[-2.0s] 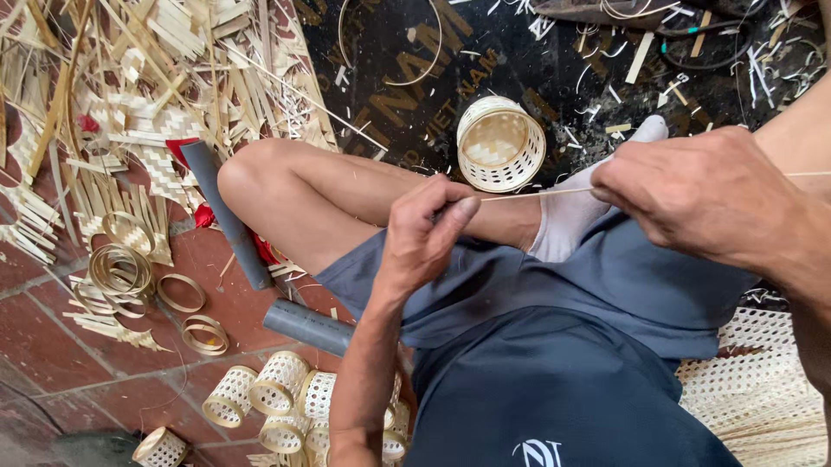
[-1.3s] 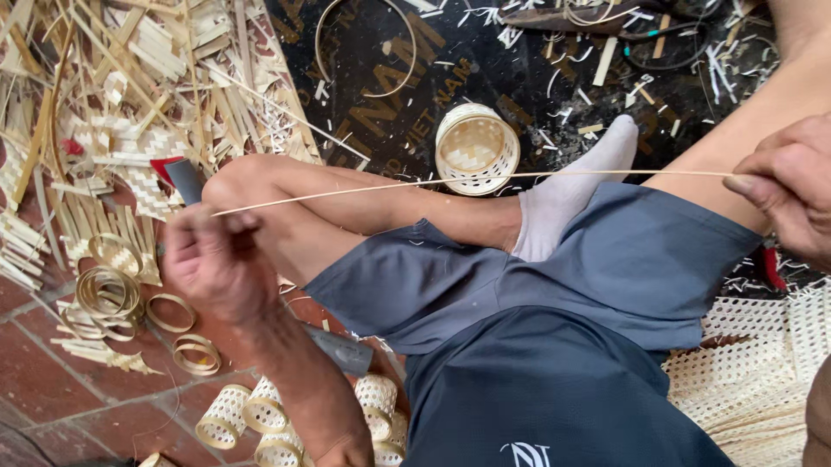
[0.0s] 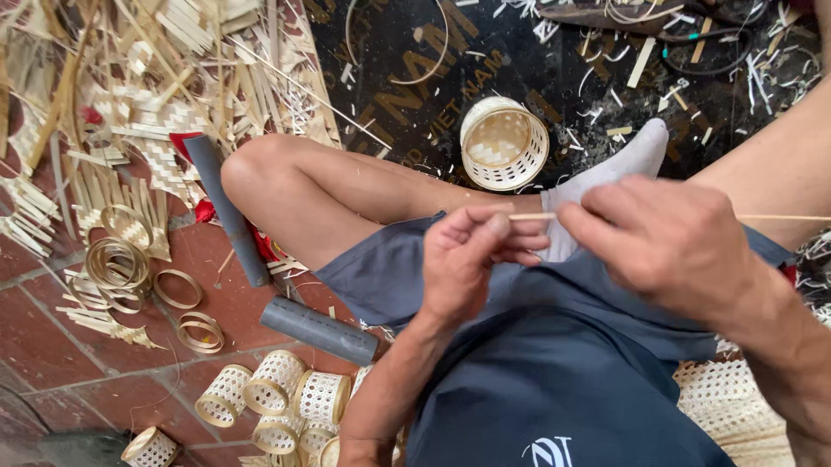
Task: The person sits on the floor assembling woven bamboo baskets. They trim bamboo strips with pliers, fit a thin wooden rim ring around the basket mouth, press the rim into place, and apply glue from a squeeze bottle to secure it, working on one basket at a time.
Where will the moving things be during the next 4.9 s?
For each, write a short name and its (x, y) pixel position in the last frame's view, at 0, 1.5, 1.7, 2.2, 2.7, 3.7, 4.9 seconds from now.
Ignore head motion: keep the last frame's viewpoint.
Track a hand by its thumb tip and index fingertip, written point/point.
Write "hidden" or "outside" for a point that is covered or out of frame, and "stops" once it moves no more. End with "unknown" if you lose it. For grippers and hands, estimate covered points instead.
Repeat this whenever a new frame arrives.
woven bamboo basket: (504, 144) (518, 176) (520, 177) (521, 181) (522, 186) (522, 190) (500, 180)
long thin bamboo strip: (571, 215) (520, 150) (513, 155) (510, 158) (507, 163) (618, 277) (595, 253)
left hand: (493, 217)/(507, 207) (496, 173)/(497, 160) (497, 170)/(498, 161) (496, 167)/(495, 160) (496, 170)/(494, 166) (522, 154)/(518, 147) (494, 146)/(493, 136)
right hand: (599, 226)/(570, 204) (584, 148)/(533, 136) (568, 157)/(523, 144) (525, 156)/(530, 145) (514, 159)/(515, 151) (540, 158)/(536, 149) (506, 139)/(505, 136)

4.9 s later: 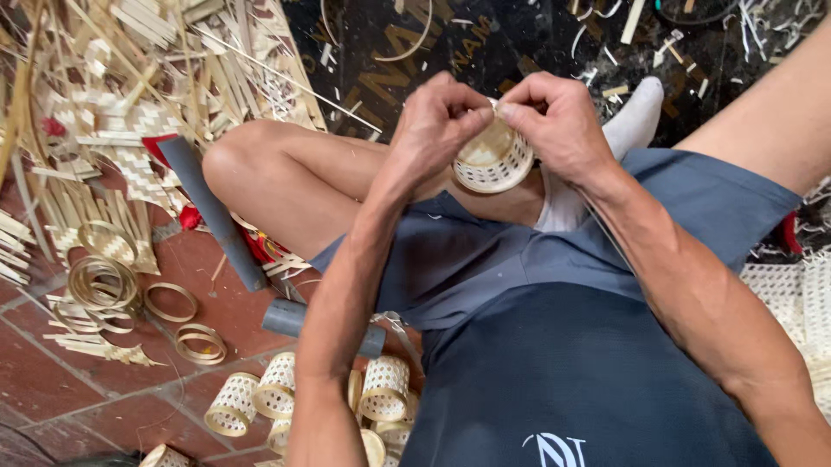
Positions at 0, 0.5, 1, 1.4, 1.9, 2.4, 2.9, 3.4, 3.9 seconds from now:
long thin bamboo strip: (596, 215) (479, 101) (598, 238) (582, 248) (591, 236) (495, 107) (489, 111) (487, 113) (499, 118)
left hand: (483, 115)/(481, 106) (463, 124)/(459, 109) (480, 114)/(476, 110) (480, 100)/(475, 94) (464, 110)/(462, 106) (461, 115)/(458, 109) (470, 114)/(465, 113) (476, 125)/(473, 120) (479, 125)/(475, 122)
right hand: (495, 106)/(493, 104) (460, 100)/(459, 93) (493, 102)/(492, 99) (500, 94)/(494, 85) (489, 96)/(488, 92) (485, 100)/(483, 93) (484, 106)/(484, 101) (486, 107)/(488, 99) (495, 114)/(495, 105)

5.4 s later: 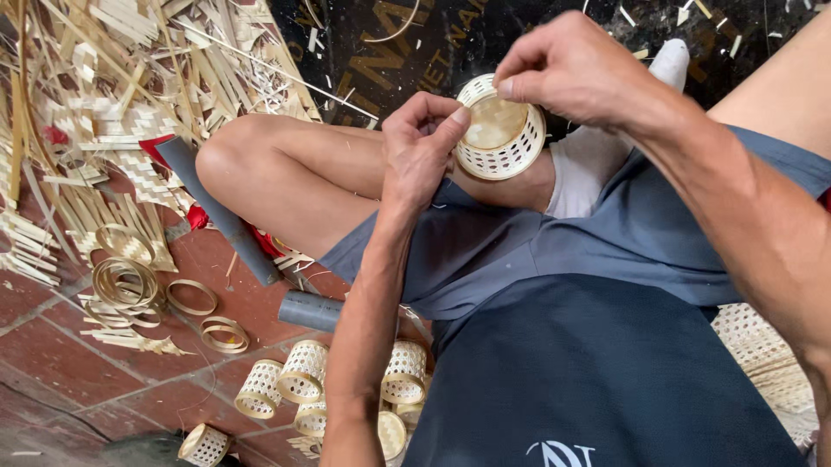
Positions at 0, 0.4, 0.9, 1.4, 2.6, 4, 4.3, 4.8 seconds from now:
woven bamboo basket: (499, 127) (501, 130) (505, 137) (500, 139) (502, 148) (517, 143) (518, 145) (518, 136)
long thin bamboo strip: (486, 96) (484, 98) (526, 78) (498, 104) hidden (499, 129) (500, 130) (512, 109)
left hand: (466, 112)/(464, 115) (471, 111)/(467, 114) (478, 117)/(473, 120) (468, 129)/(469, 121) (465, 122)/(463, 119) (492, 139)/(488, 137) (491, 140)/(487, 138) (488, 130)/(486, 125)
right hand: (491, 83)/(485, 75) (482, 94)/(483, 88) (513, 91)/(507, 89) (503, 88)/(501, 89) (451, 87)/(437, 83) (509, 132)/(512, 115) (514, 136)/(517, 119) (523, 101)/(514, 93)

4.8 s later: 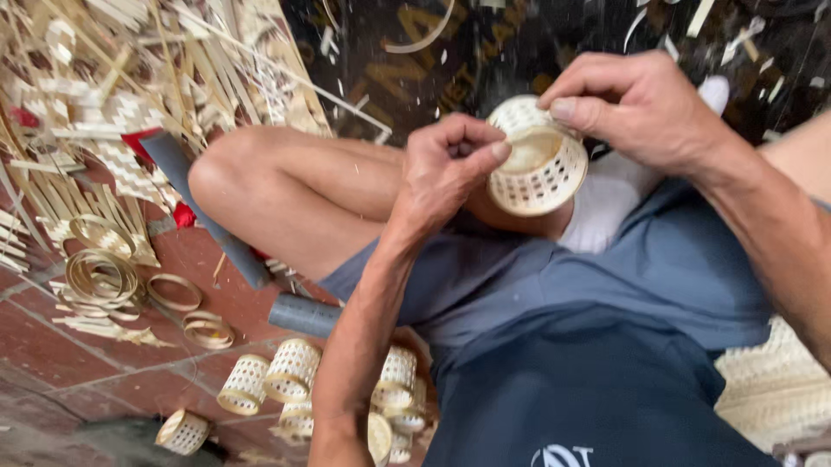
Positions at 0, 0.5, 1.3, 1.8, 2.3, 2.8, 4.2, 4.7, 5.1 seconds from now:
woven bamboo basket: (535, 156) (536, 158) (531, 140) (596, 202) (606, 244) (585, 220) (573, 255) (575, 264) (574, 264)
left hand: (505, 147)/(503, 141) (502, 156)/(514, 132) (468, 166)/(472, 107) (552, 236)/(538, 171) (575, 283)/(552, 196) (573, 314)/(528, 143) (571, 275)/(588, 258) stops
right hand: (547, 123)/(538, 112) (549, 133)/(541, 126) (604, 114)/(588, 95) (674, 197)/(679, 159) (682, 219)/(676, 181) (689, 166)/(635, 154) (599, 282)/(585, 278) (597, 276)/(579, 274) (591, 267)/(573, 270)

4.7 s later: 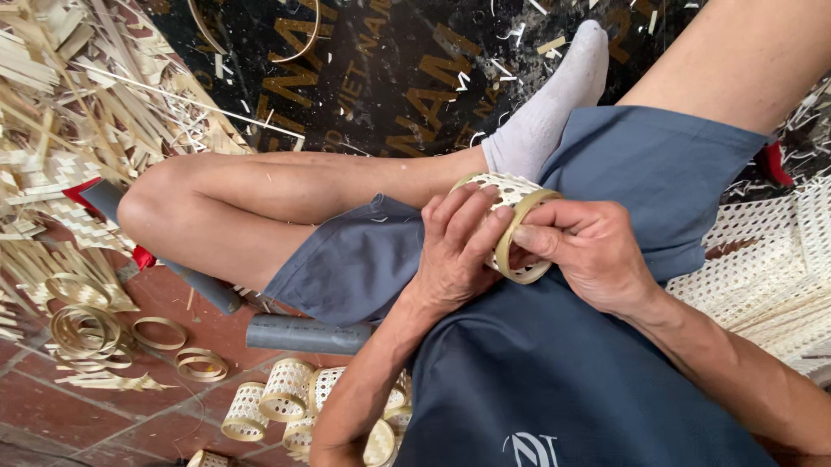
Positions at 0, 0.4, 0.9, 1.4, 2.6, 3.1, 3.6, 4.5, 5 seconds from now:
woven bamboo basket: (506, 224) (506, 225) (509, 225) (457, 180) (391, 133) (445, 64) (473, 106) (477, 153) (478, 161)
glue squeeze bottle with red cap: hidden hidden hidden hidden hidden hidden hidden (615, 129) (629, 156)
left hand: (521, 242)/(507, 207) (516, 243)/(504, 210) (513, 245)/(504, 204) (487, 207)/(401, 163) (434, 174)/(337, 108) (500, 140)/(366, 17) (514, 150)/(380, 70) (534, 182)/(416, 123) (532, 183)/(424, 135)
right hand: (529, 232)/(515, 234) (521, 225)/(508, 232) (515, 215)/(506, 227) (516, 164)/(508, 146) outside outside unknown

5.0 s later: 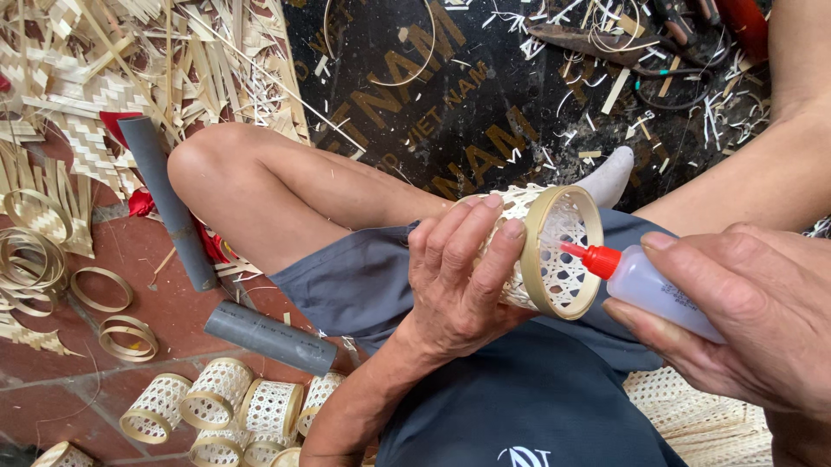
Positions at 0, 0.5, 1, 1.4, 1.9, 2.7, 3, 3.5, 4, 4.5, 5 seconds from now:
woven bamboo basket: (539, 252) (550, 268) (558, 277) (557, 280) (513, 239) (506, 246) (494, 259) (490, 284) (504, 290) (527, 304) (538, 278)
glue squeeze bottle with red cap: (653, 288) (664, 288) (680, 301) (677, 301) (702, 329) (663, 342) (652, 345) (695, 304) (704, 308) (701, 308) (690, 338)
left hand: (564, 280)/(516, 222) (554, 306)/(502, 218) (557, 301)/(522, 238) (553, 302)/(523, 245) (534, 298)/(460, 188) (530, 316)/(451, 194) (514, 302)/(436, 208) (507, 310)/(433, 230) (514, 321)/(455, 238) (522, 328)/(486, 254) (525, 326)/(497, 220)
right hand: (614, 300)/(660, 231) (620, 315)/(663, 235) (637, 329)/(678, 250) (634, 327)/(673, 254) (656, 348)/(677, 275) (618, 372)/(645, 298) (629, 369)/(650, 297) (639, 319)/(694, 250) (650, 325)/(689, 253) (646, 331)/(692, 252) (633, 361)/(660, 281)

